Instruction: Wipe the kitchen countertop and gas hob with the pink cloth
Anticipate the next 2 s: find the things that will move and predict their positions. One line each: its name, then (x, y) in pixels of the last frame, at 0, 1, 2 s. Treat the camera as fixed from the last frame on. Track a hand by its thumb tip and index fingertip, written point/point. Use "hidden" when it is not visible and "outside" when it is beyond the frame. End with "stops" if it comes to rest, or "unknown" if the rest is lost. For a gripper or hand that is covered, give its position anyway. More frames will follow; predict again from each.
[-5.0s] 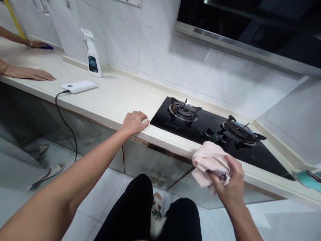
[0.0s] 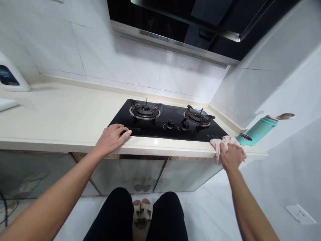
pink cloth: (225, 147) (148, 148) (93, 151)
left hand: (130, 132)/(129, 133) (153, 159)/(155, 141) (99, 157)/(101, 140)
right hand: (220, 145)/(219, 147) (185, 138)/(181, 135) (185, 140)/(182, 138)

